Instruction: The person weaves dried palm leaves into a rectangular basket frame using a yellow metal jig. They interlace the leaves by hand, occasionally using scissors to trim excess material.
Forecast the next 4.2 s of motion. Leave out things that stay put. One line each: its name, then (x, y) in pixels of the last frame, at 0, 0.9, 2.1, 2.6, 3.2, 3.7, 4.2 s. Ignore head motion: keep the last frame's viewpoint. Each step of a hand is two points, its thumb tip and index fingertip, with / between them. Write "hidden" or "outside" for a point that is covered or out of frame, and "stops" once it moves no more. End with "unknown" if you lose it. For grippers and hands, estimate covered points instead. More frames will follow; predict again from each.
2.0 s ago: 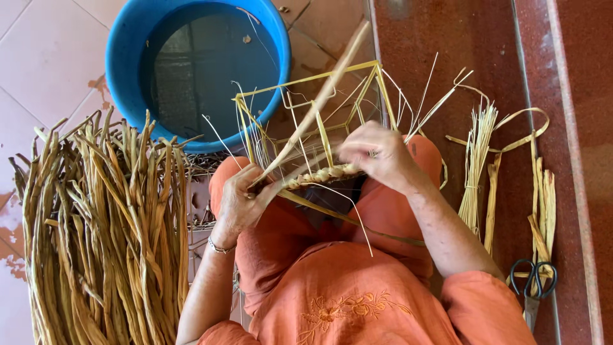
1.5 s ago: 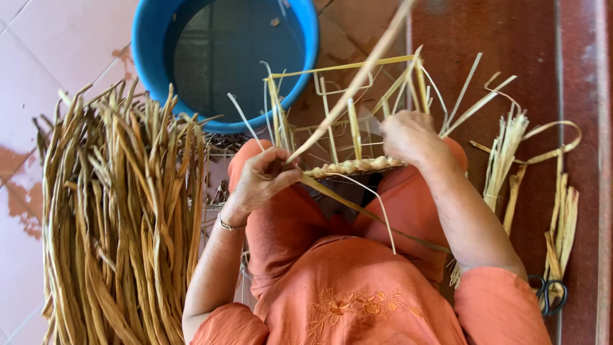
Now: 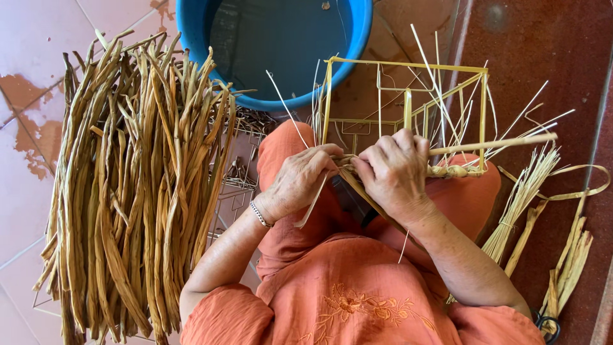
yellow wire basket frame with partial weaving: (404, 123) (402, 119) (387, 118) stops
long dried brown leaf stalk: hidden hidden (457, 190) (473, 207) (467, 264) (456, 246) (439, 257)
left hand: (337, 171)/(333, 165) (233, 149)/(224, 147) (321, 196)/(324, 187) (333, 196)/(350, 169) (378, 191)/(385, 181) (421, 174)/(431, 163) (416, 193)/(423, 194)
right hand: (355, 159)/(367, 161) (357, 172)/(371, 170) (591, 206)/(597, 209) (369, 196)/(375, 186) (398, 209)/(399, 207) (545, 285)/(549, 283) (555, 312)/(542, 305)

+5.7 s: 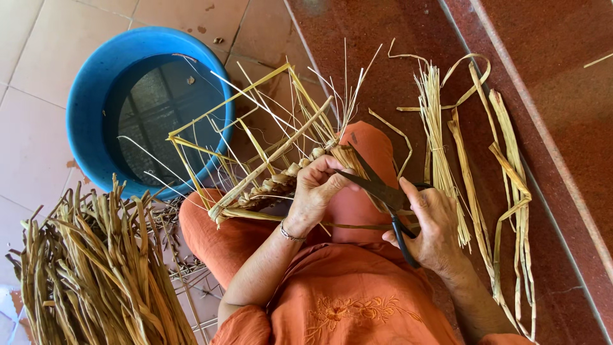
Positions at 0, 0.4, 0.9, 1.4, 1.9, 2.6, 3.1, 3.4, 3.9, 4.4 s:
black-handled scissors: (391, 203) (388, 207) (386, 206) (423, 176) (405, 152) (416, 135) stops
long dried brown leaf stalk: (388, 213) (383, 216) (376, 229) (389, 226) (378, 256) (376, 256) (376, 256) (377, 256) (382, 242) (381, 194)
bunch of flat pale leaf strips: (515, 182) (515, 182) (515, 182) (515, 182) (515, 182) (515, 182) (545, 202) (522, 192) (518, 173) (364, 156)
left hand: (343, 174)/(345, 169) (346, 172)/(351, 175) (356, 183)/(361, 186) (351, 182)/(349, 182) (341, 201)/(356, 198) (337, 198)/(349, 196) (337, 197)/(348, 195) (339, 199)/(351, 195) (343, 188)/(356, 183) (348, 186)/(342, 175)
right hand: (382, 237)/(404, 180) (379, 236)/(393, 190) (375, 232)/(390, 190) (409, 189)/(423, 172) (397, 159)/(412, 146) (447, 155)/(461, 151) (512, 166)/(525, 163) (490, 166)/(508, 164) (476, 158)/(480, 148) (365, 209)/(371, 181)

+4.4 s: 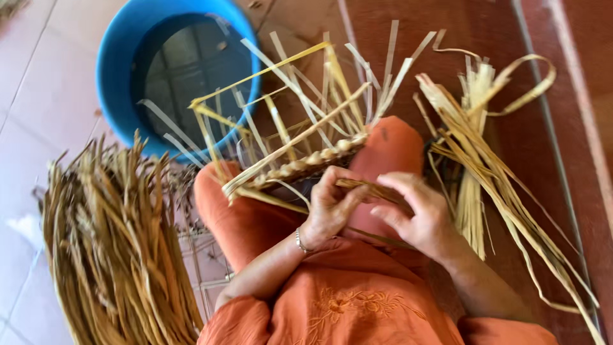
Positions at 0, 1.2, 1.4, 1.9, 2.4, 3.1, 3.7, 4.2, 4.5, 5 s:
yellow wire basket frame with partial weaving: (280, 125) (303, 116) (303, 117) (301, 119) (299, 114) (301, 114) (298, 126) (300, 122) (299, 123) (296, 117)
long dried brown leaf stalk: (397, 199) (348, 163) (347, 156) (295, 199) (318, 190) (309, 182) (311, 189) (343, 201) (348, 200) (343, 205)
left hand: (365, 186)/(359, 174) (259, 201)/(257, 193) (257, 190)/(255, 188) (263, 173)/(251, 160) (275, 180)/(275, 165) (282, 170)/(274, 166) (285, 193)/(284, 177) (286, 184)/(277, 179) (286, 182)/(274, 178) (279, 185)/(277, 173)
right hand: (379, 212)/(389, 185) (269, 180)/(278, 172) (265, 177)/(272, 173) (309, 205)/(306, 192) (314, 148)/(316, 150) (311, 195)/(309, 191) (295, 169)/(293, 159) (305, 164)/(324, 163) (311, 157)/(320, 144) (328, 144)/(339, 145)

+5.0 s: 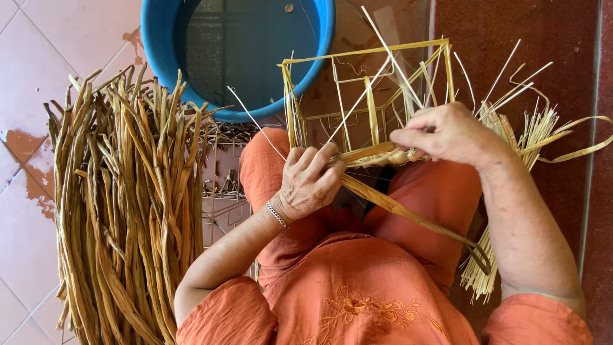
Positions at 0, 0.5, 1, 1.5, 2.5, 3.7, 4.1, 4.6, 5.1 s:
left hand: (337, 171)/(344, 160) (328, 174)/(334, 164) (336, 151)/(327, 148) (337, 153)/(327, 116) (343, 178)/(354, 164) (353, 152)/(342, 148) (351, 149)/(339, 147) (354, 152)/(344, 148) (339, 156)/(339, 137)
right hand: (396, 144)/(404, 148) (362, 160)/(378, 148) (357, 169)/(374, 175) (363, 198)/(372, 183) (364, 153)/(361, 146) (369, 170)/(380, 168) (384, 183)/(407, 166) (395, 180)/(396, 168) (394, 146)/(408, 145)

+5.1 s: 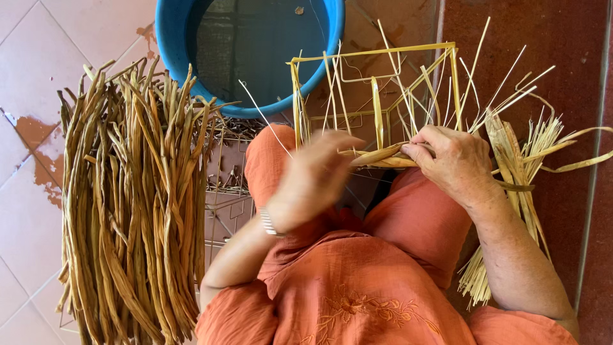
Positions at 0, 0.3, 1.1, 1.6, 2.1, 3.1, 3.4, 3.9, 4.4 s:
yellow wire basket frame with partial weaving: (375, 110) (373, 109) (358, 123) (360, 124) (366, 117) (363, 116) (356, 119) (357, 119) (371, 121)
left hand: (349, 157)/(350, 138) (368, 164)/(375, 155) (365, 149)/(354, 149) (361, 158)/(358, 158) (361, 170)/(364, 145) (381, 164)/(382, 157) (401, 162)/(393, 160) (394, 145)/(389, 144) (387, 171)/(421, 163)
right hand: (403, 149)/(417, 148) (447, 171)/(458, 154) (369, 141)/(372, 140) (364, 138)/(351, 124) (390, 143)/(394, 142) (473, 194)/(452, 192) (465, 195)/(431, 182) (407, 232)/(421, 207) (439, 198)/(459, 196)

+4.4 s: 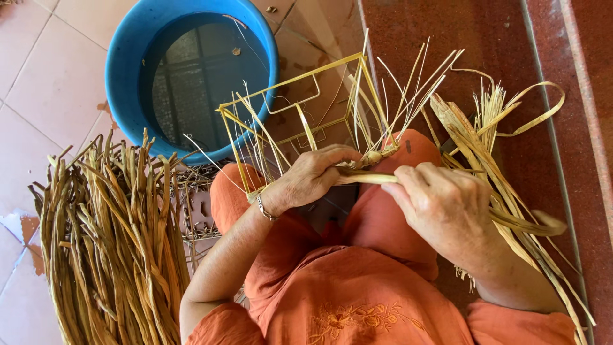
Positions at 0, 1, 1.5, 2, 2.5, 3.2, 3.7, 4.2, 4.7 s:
yellow wire basket frame with partial weaving: (305, 129) (295, 131) (295, 132) (302, 125) (302, 127) (293, 129) (292, 131) (301, 130) (311, 134)
left hand: (335, 172)/(362, 156) (346, 172)/(352, 138) (330, 182)/(327, 175) (342, 147)/(329, 147) (342, 154)/(307, 100) (350, 179)/(356, 156) (341, 175)/(348, 167) (352, 141)/(341, 144) (345, 165)/(343, 157)
right hand: (387, 185)/(404, 178) (384, 150)/(389, 153) (352, 162)/(372, 153) (365, 172)/(379, 168) (366, 184)/(371, 171) (363, 141)/(367, 137) (360, 160)/(376, 147) (368, 172)/(382, 171) (458, 140)/(461, 139)

